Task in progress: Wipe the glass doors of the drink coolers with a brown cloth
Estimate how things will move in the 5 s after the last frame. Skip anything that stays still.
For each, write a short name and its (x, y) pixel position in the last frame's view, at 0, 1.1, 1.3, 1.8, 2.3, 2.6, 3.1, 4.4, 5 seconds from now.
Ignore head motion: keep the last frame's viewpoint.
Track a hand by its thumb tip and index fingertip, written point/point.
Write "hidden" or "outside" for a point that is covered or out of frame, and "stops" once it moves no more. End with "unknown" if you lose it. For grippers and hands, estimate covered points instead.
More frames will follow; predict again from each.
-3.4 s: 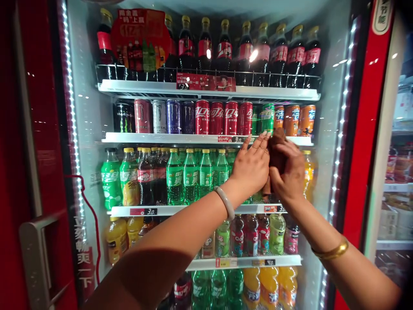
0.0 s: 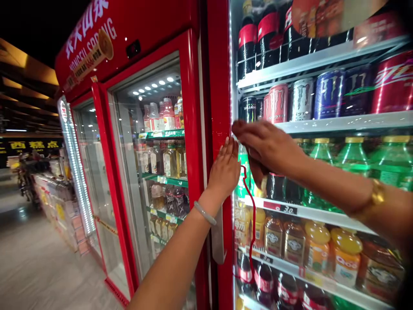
brown cloth: (254, 159) (231, 153) (230, 124) (231, 84) (226, 160) (222, 181) (225, 204) (242, 273) (234, 297)
left hand: (238, 160)/(239, 142) (228, 145)/(225, 128) (225, 122)/(220, 103) (227, 80)/(222, 60) (224, 156)/(221, 137) (228, 185)/(226, 164) (223, 213)/(217, 190) (229, 288)/(228, 263) outside/(233, 283)
right hand: (247, 145)/(236, 137) (226, 133)/(217, 125) (228, 105)/(218, 99) (225, 63)/(218, 58) (225, 153)/(216, 139) (225, 180)/(216, 167) (227, 213)/(221, 194) (234, 289)/(229, 282) (235, 303)/(230, 295)

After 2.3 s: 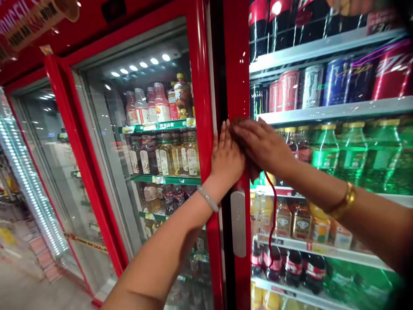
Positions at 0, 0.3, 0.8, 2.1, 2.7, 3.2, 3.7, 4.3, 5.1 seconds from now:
brown cloth: (247, 151) (244, 173) (247, 197) (260, 260) (253, 284) (254, 298) outside outside outside
left hand: (240, 147)/(234, 126) (246, 176)/(240, 155) (243, 206)/(234, 183) (250, 278)/(247, 254) (253, 297)/(249, 271) outside/(251, 288) outside outside outside
right hand: (244, 143)/(234, 128) (246, 172)/(237, 159) (250, 205)/(242, 187) (255, 277)/(251, 272) (254, 290)/(250, 284) (256, 308)/(253, 298) outside outside outside

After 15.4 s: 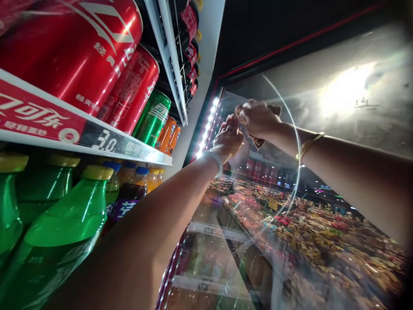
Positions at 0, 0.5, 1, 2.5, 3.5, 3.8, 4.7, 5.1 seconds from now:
brown cloth: (258, 129) (262, 146) (267, 154) outside outside outside hidden hidden
left hand: (238, 134)/(238, 117) (234, 137)/(234, 122) (240, 154)/(241, 135) (342, 159)/(339, 127) (398, 125)/(372, 95) (401, 136)/(383, 102) outside unknown
right hand: (247, 121)/(240, 115) (242, 142)/(233, 138) (259, 153)/(248, 147) outside/(408, 119) outside outside unknown

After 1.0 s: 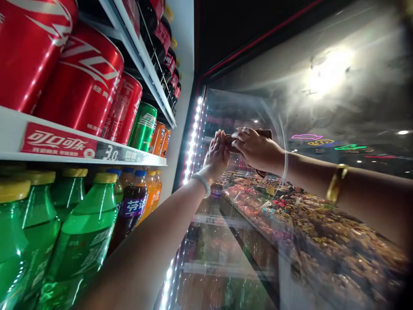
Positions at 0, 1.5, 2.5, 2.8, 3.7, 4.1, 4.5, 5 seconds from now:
brown cloth: (248, 145) (369, 113) (384, 82) outside outside hidden hidden hidden
left hand: (227, 147)/(226, 131) (302, 143)/(300, 116) (339, 111)/(323, 88) (341, 119)/(330, 92) outside unknown
right hand: (242, 145)/(233, 141) (370, 119)/(344, 106) (399, 84)/(366, 78) outside/(403, 72) outside unknown

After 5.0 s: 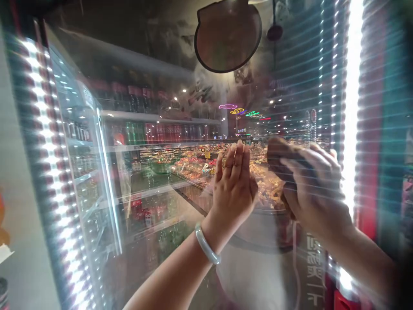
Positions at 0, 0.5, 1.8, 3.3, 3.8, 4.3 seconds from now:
brown cloth: (281, 162) (278, 168) hidden (182, 178) (177, 182) (167, 187)
left hand: (249, 175)/(247, 145) (239, 188)/(233, 161) (194, 204)/(188, 179) (174, 185)/(170, 168) (167, 187)/(162, 170) (154, 187)/(151, 170)
right hand: (280, 182)/(275, 155) (268, 188)/(270, 164) unknown

